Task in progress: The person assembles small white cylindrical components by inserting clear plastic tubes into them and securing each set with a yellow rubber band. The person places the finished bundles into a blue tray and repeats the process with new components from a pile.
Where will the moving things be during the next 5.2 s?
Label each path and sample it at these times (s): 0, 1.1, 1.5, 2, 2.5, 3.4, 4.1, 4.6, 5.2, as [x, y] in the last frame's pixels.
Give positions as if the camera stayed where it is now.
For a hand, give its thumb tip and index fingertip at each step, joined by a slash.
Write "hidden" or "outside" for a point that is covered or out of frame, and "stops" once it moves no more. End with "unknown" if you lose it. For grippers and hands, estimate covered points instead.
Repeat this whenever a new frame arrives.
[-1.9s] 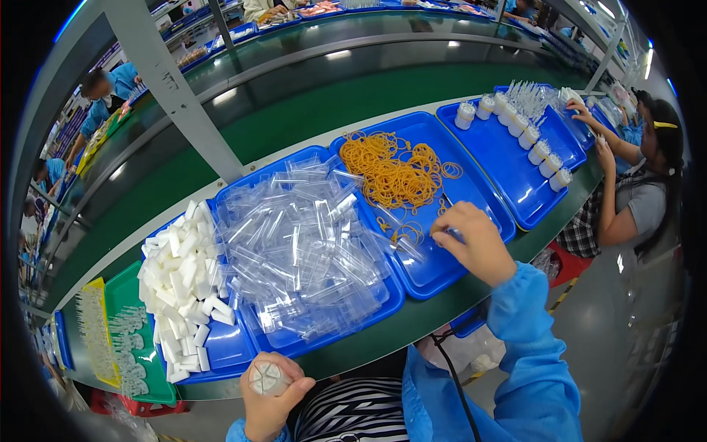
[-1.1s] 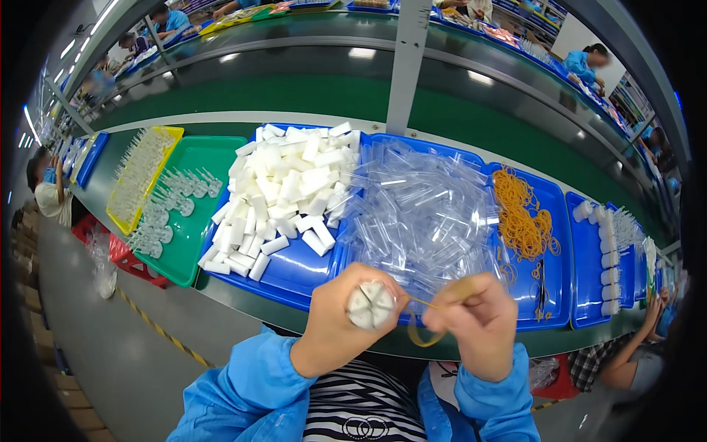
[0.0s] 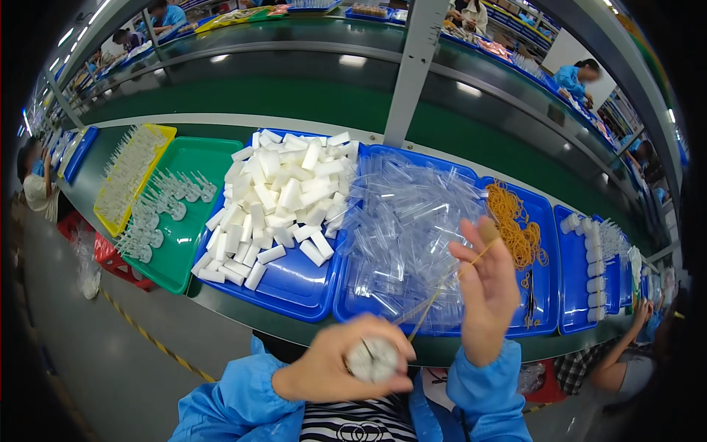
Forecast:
white cylindrical bundle in clear sleeves: [372, 359] [340, 336] [343, 333] [389, 347] [378, 334] [386, 334] [386, 333] [386, 334] [379, 327]
yellow rubber band: [433, 298] [365, 380] [377, 338] [377, 334] [378, 329] [386, 334] [393, 332] [391, 331] [380, 327]
left hand: [401, 387]/[404, 347] [370, 358]/[377, 342] [377, 345]/[361, 300] [386, 341]/[380, 279] [367, 371]/[360, 294] [365, 366]/[362, 310] [358, 358]/[352, 320] [347, 333]/[372, 328] [362, 354]/[359, 315]
right hand: [457, 272]/[477, 225] outside/[366, 424] [407, 366]/[399, 278] [364, 358]/[368, 323] [379, 364]/[392, 301] [396, 350]/[406, 300] [401, 342]/[407, 306] [405, 323]/[399, 292] [396, 321]/[396, 292]

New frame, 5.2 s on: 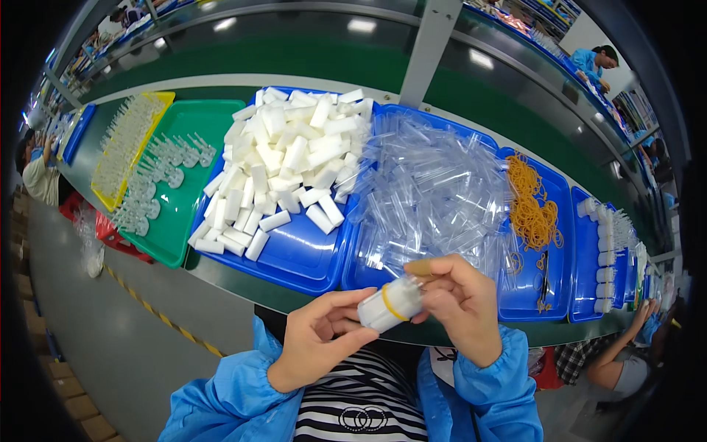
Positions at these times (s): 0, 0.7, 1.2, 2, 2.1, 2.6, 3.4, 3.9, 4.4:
white cylindrical bundle in clear sleeves: [391, 304] [413, 322] [404, 349] [401, 344] [397, 342] [395, 349] [598, 237] hidden hidden
yellow rubber band: [392, 304] [414, 321] [403, 348] [400, 344] [397, 341] [395, 346] hidden hidden hidden
left hand: [372, 333]/[369, 290] [386, 346]/[391, 295] [388, 373]/[407, 317] [389, 368]/[399, 315] [387, 367]/[391, 312] [381, 373]/[381, 317] [358, 310]/[358, 276] [186, 195]/[184, 184] [174, 200]/[171, 185]
right hand: [412, 299]/[411, 266] [422, 316]/[425, 273] [402, 344]/[402, 298] [401, 353]/[406, 292] [400, 372]/[408, 297] [393, 378]/[397, 312] [598, 238]/[607, 235] [606, 238]/[614, 224] [330, 231]/[327, 221]

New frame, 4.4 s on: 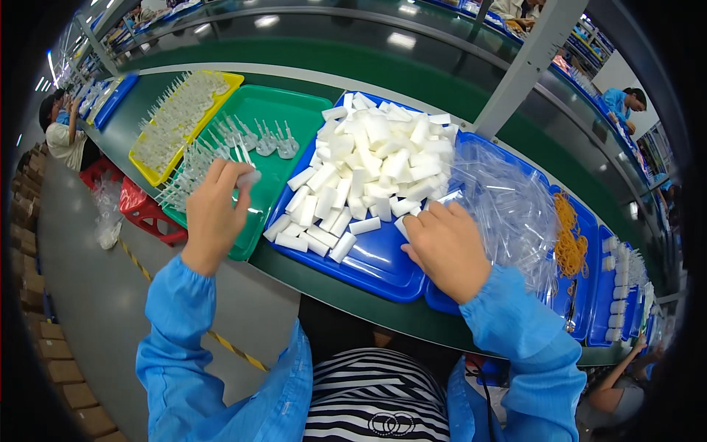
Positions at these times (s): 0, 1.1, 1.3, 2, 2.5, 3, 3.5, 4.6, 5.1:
clear pronged plastic holder: [247, 171] [375, 307] [336, 286] [372, 300] [374, 297] [356, 303] [314, 270] [362, 298] [356, 277]
white wedge piece: [404, 227] [393, 300] [348, 274] [386, 297] [392, 302] hidden hidden hidden hidden
white wedge piece: hidden hidden hidden [414, 230] [395, 274] [362, 299] hidden hidden hidden
white wedge piece: [365, 225] [365, 225] [365, 225] [365, 225] [365, 225] [365, 225] hidden [365, 286] hidden
left hand: [242, 188]/[244, 172] [362, 319]/[360, 307] [334, 304]/[329, 294] [351, 322]/[369, 320] [366, 320]/[380, 311] [352, 313]/[337, 298] [313, 288]/[306, 276] [360, 316]/[346, 296] [357, 304]/[357, 285]
right hand: [412, 242]/[412, 233] [399, 302]/[403, 258] [388, 257]/[387, 233] [417, 232]/[420, 209] [405, 278]/[410, 252] [366, 313]/[367, 275] [360, 265]/[353, 243] [375, 285]/[376, 256] [396, 241]/[385, 224]

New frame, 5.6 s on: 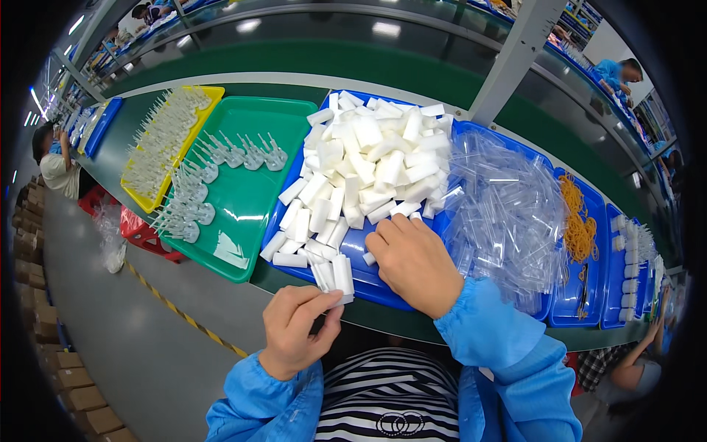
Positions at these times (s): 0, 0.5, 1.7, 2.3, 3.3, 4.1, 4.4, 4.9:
clear pronged plastic holder: [335, 286] [351, 283] [367, 300] [367, 291] [392, 318] [402, 309] [417, 310] [412, 309]
white wedge piece: [370, 257] [365, 277] [379, 294] hidden hidden hidden hidden hidden
white wedge piece: [418, 226] [418, 226] [418, 226] [403, 242] [410, 294] [408, 302] hidden hidden
left hand: [335, 307]/[338, 294] [356, 306]/[358, 293] [364, 320]/[360, 312] [358, 317]/[373, 309] [384, 351]/[417, 342] [403, 339]/[385, 286] [405, 336]/[400, 302] [399, 321]/[397, 292]
right hand: [384, 257]/[380, 249] [367, 295]/[357, 259] [387, 284]/[387, 259] [405, 257]/[408, 237] [400, 277]/[411, 269] [412, 312]/[422, 293] [431, 328]/[442, 306] [494, 297]/[501, 283]

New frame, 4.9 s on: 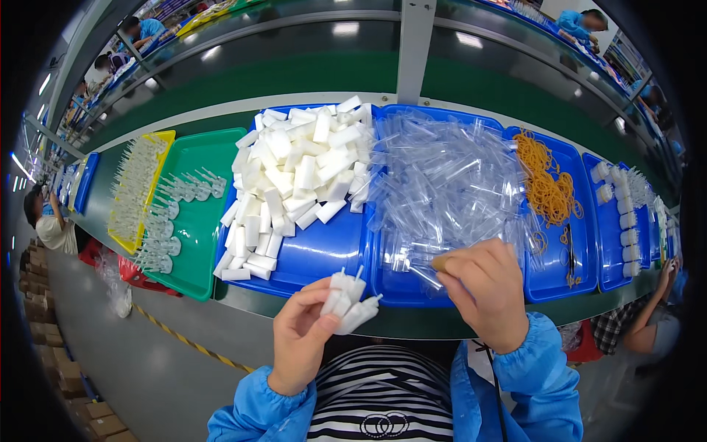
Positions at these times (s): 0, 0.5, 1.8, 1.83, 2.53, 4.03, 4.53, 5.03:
clear pronged plastic holder: [348, 305] [347, 293] [370, 307] stops
clear plastic tube: [425, 274] [410, 265] [405, 298] [404, 298] [389, 303] [383, 307] hidden hidden
clear plastic tube: hidden hidden hidden hidden hidden [435, 287] [412, 280] [389, 313]
left hand: [333, 319]/[332, 291] [328, 301]/[334, 275] [367, 323]/[364, 300] [367, 322]/[365, 301] [368, 328]/[364, 298] [363, 324]/[362, 298] [369, 321]/[368, 296] [373, 320]/[373, 305]
right hand: [439, 283]/[441, 267] [425, 285]/[425, 273] [400, 305]/[416, 284] [398, 308]/[415, 287] [396, 308]/[410, 282] [441, 298]/[437, 277] [424, 281]/[418, 252] [396, 325]/[402, 312]

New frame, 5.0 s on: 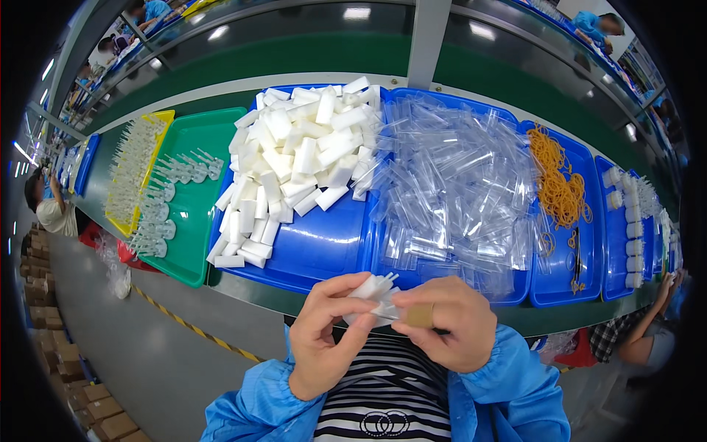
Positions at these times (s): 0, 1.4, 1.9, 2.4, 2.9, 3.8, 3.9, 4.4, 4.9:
clear pronged plastic holder: [371, 303] [352, 295] [344, 288] [365, 292] [357, 295] [367, 310] [361, 311] [352, 298] [370, 297]
clear plastic tube: [388, 313] [369, 297] hidden hidden hidden hidden hidden hidden hidden
clear plastic tube: hidden hidden hidden [397, 276] [382, 296] [381, 300] [376, 300] hidden hidden
left hand: [371, 318]/[371, 302] [344, 318]/[341, 291] [336, 306]/[330, 281] [359, 312]/[355, 285] [360, 306]/[355, 288] [363, 342]/[337, 320] [361, 344]/[333, 315] [338, 316]/[335, 284] [358, 311]/[359, 284]
right hand: [395, 325]/[402, 313] [421, 293]/[412, 265] [411, 274]/[397, 256] [408, 280]/[409, 236] [390, 313]/[397, 281] [376, 323]/[386, 279] [372, 326]/[382, 278] [473, 295]/[482, 262] [444, 305]/[439, 285]

